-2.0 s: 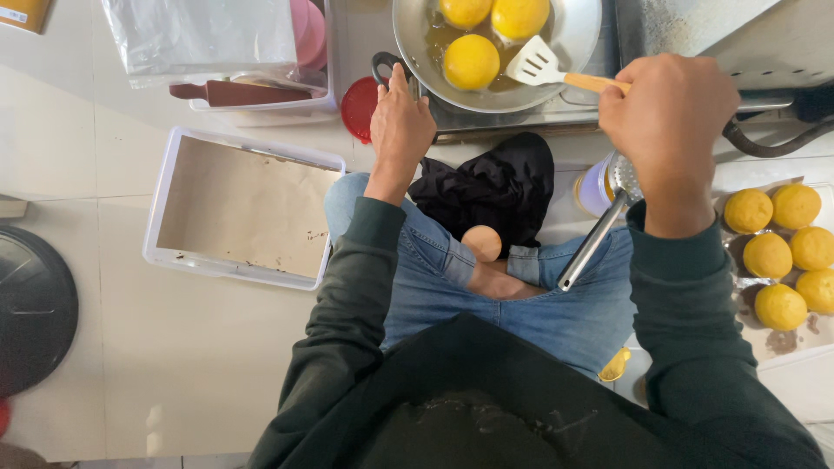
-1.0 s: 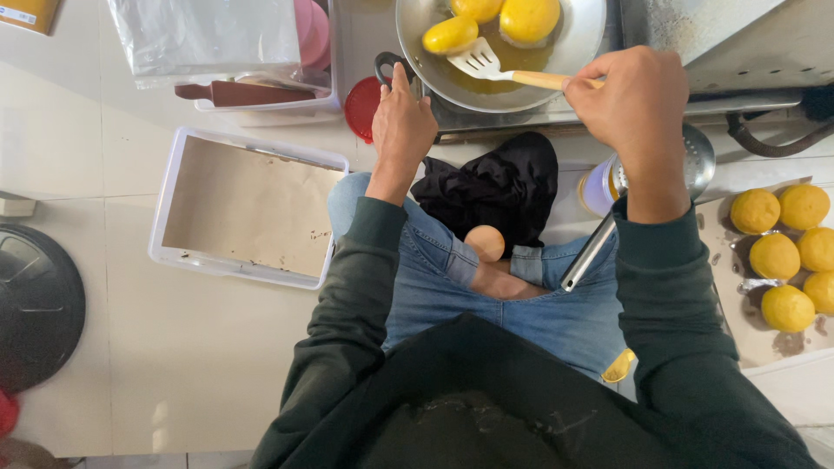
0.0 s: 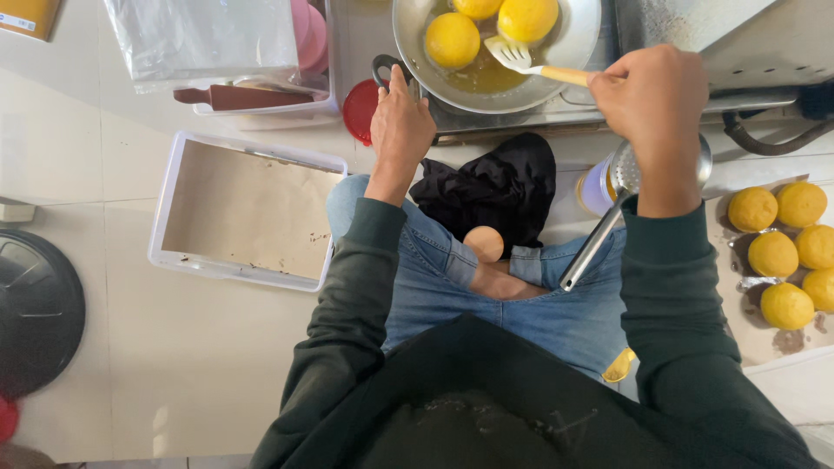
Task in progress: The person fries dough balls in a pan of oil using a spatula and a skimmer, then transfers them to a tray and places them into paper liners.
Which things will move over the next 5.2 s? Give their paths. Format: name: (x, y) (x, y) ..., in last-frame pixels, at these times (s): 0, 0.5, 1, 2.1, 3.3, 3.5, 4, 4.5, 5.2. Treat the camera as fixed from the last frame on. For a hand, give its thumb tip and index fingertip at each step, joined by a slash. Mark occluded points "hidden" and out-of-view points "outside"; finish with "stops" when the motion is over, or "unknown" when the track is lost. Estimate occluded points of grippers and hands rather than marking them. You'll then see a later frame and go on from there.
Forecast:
white slotted spatula with wooden handle: (550, 72) (558, 62) (553, 82) (598, 114) (620, 112) (624, 120) (655, 159) (674, 195) (700, 74)
perforated metal skimmer: (618, 208) (618, 208) (618, 208) (618, 208) (618, 208) (618, 208) (618, 208) (622, 195) (586, 109)
left hand: (421, 102)/(392, 68) (419, 101)/(392, 67) (440, 105)/(420, 73) (578, 194)/(569, 208) (590, 196)/(584, 206) (595, 196)/(586, 205) (600, 246)/(569, 216) (601, 256)/(572, 249) (547, 199)/(522, 212)
right hand: (599, 77)/(604, 86) (612, 70)/(617, 76) (599, 90)/(610, 97) (616, 172)/(628, 167) (639, 180)/(643, 169) (641, 186)/(651, 173) (669, 218)/(682, 217) (688, 251)/(692, 254) (735, 162)/(738, 162)

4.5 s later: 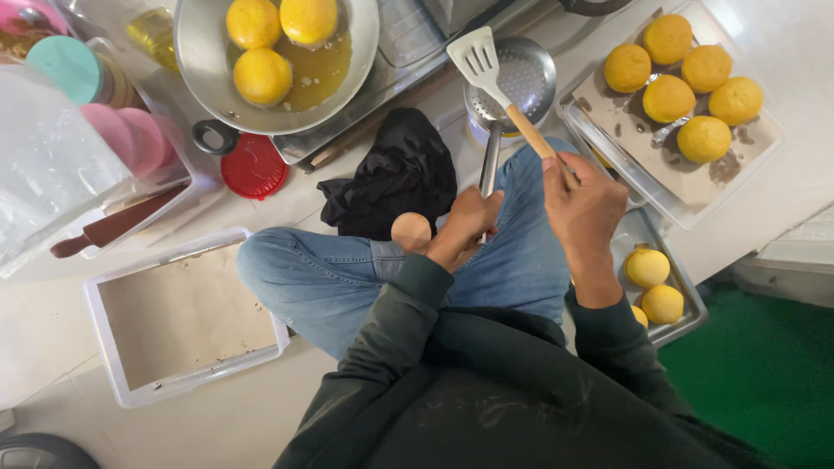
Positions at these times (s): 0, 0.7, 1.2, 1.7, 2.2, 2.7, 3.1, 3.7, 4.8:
white slotted spatula with wooden handle: (513, 113) (405, 20) outside (365, 46) (371, 50) (371, 52) (356, 57) (339, 34) (360, 60)
perforated metal skimmer: (495, 128) (353, 97) (202, 72) (227, 69) (225, 60) (219, 68) (211, 68) (208, 67) (221, 60)
left hand: (504, 194)/(484, 198) (378, 191)/(373, 210) (277, 166)/(266, 184) (287, 170)/(278, 180) (276, 171)/(268, 178) (274, 165)/(263, 175) (272, 164)/(259, 174) (270, 162)/(257, 174) (281, 157)/(265, 170)
right hand: (553, 157)/(559, 157) (480, 83)/(495, 76) (439, 51)/(449, 43) (422, 85)/(430, 75) (422, 80)/(433, 69) (409, 41)/(428, 51) (383, 39)/(402, 43) (373, 22)/(390, 24) (395, 54)/(411, 65)

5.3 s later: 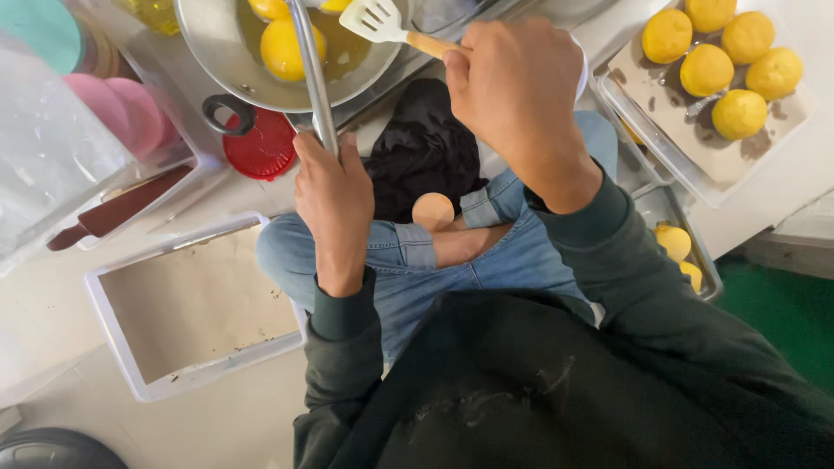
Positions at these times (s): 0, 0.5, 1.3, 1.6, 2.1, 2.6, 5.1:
white slotted spatula with wooden handle: (418, 42) (429, 35) (465, 52) (460, 50) (455, 51) (447, 50) hidden
perforated metal skimmer: (298, 13) (352, 23) (419, 36) (416, 34) (409, 36) (401, 35) (220, 41)
left hand: (348, 136)/(327, 156) (395, 160)/(378, 185) (442, 181)/(421, 201) (440, 180)/(422, 198) (435, 183)/(416, 199) (430, 182)/(414, 198) (299, 153)/(291, 179)
right hand: (454, 50)/(493, 87) (463, 69)/(485, 82) (506, 91)/(522, 99) (503, 90)/(517, 97) (496, 88)/(515, 100) (493, 89)/(510, 102) unknown

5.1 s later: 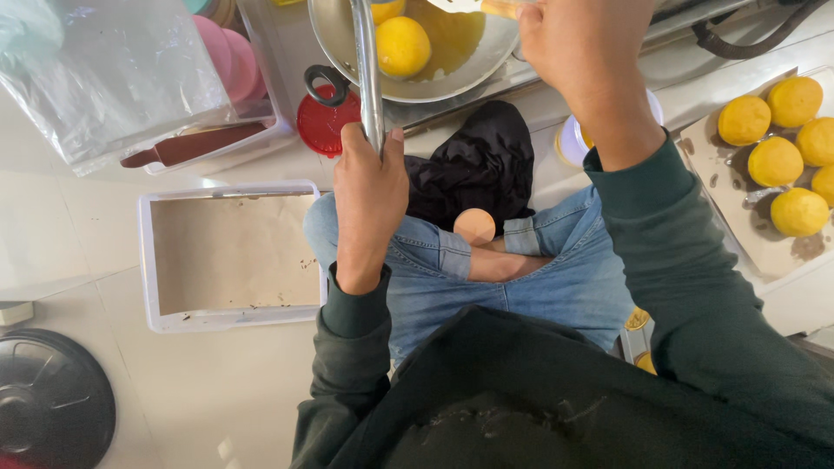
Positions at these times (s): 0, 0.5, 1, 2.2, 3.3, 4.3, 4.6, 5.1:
white slotted spatula with wooden handle: hidden (504, 16) (472, 7) (460, 7) (482, 8) outside outside outside
perforated metal skimmer: (361, 13) (371, 3) outside outside outside outside (342, 2) (337, 1)
yellow dough ball: (442, 0) (442, 0) outside outside outside outside outside outside
left hand: (394, 132)/(377, 154) (399, 120)/(382, 140) (386, 114)/(369, 133) (355, 100)/(347, 113) (355, 103)/(346, 122) (385, 93)/(376, 109) (381, 97)/(369, 111) (378, 98)/(368, 113)

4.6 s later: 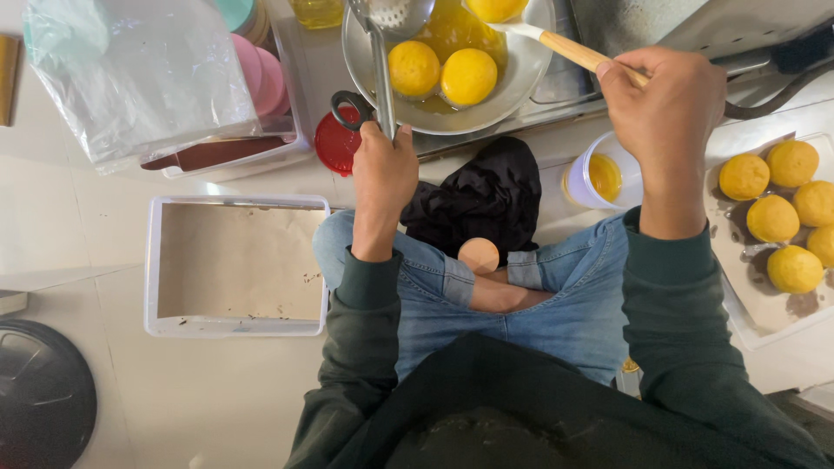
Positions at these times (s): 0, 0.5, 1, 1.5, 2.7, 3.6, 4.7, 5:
white slotted spatula with wooden handle: (551, 40) (549, 20) (543, 16) (530, 1) (526, 15) (496, 109) (505, 68) (510, 27)
perforated metal skimmer: (377, 38) (372, 37) (372, 37) (385, 36) (406, 73) (405, 70) (408, 63) (414, 68)
yellow dough ball: (495, 7) outside outside hidden (400, 40) (401, 32) (406, 9) (401, 8)
left hand: (403, 127)/(390, 138) (401, 128)/(390, 140) (399, 123)/(388, 136) (407, 117)/(402, 136) (419, 131)/(419, 152) (422, 129)/(419, 149) (427, 131)/(424, 154) (430, 137)/(428, 158)
right hand: (607, 64)/(616, 65) (600, 44)/(608, 45) (592, 40)/(601, 39) (579, 26)/(588, 28) (576, 66)/(586, 82) (579, 104)/(588, 115) (596, 63)/(613, 67) (598, 29)/(616, 30)

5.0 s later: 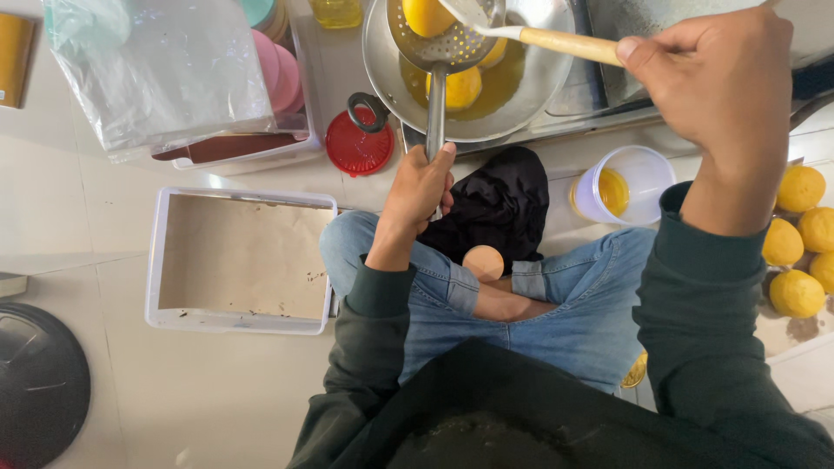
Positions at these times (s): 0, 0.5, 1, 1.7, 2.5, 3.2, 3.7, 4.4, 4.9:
white slotted spatula with wooden handle: (536, 38) (597, 9) (567, 81) (519, 84) (516, 91) (525, 65) (531, 58) (533, 75) (523, 56)
perforated metal skimmer: (438, 73) (427, 74) (408, 71) (403, 76) (396, 72) (394, 70) (393, 71) (395, 66) (387, 67)
yellow dough ball: (493, 50) (493, 50) (493, 50) (493, 50) (493, 50) (473, 31) (471, 23) (487, 26) (476, 7)
yellow dough ball: (457, 87) (457, 87) (457, 87) (431, 81) (433, 60) stops
yellow dough ball: (429, 13) (425, 29) (406, 32) (411, 38) (404, 32) (402, 32) (400, 31) (404, 23) (395, 23)
left hand: (449, 143)/(445, 163) (440, 141)/(436, 162) (423, 139)/(418, 163) (417, 142)/(412, 165) (412, 140)/(408, 163) (409, 140)/(404, 164) (408, 142)/(402, 164) (409, 136)/(405, 160) (404, 137)/(400, 165)
right hand: (625, 45)/(642, 47) (659, 46)/(680, 50) (608, 90)/(616, 93) (573, 87)/(580, 90) (571, 93)/(573, 95) (574, 68)/(585, 90) (578, 62)/(588, 75) (580, 81)/(587, 100) (559, 75)/(571, 86)

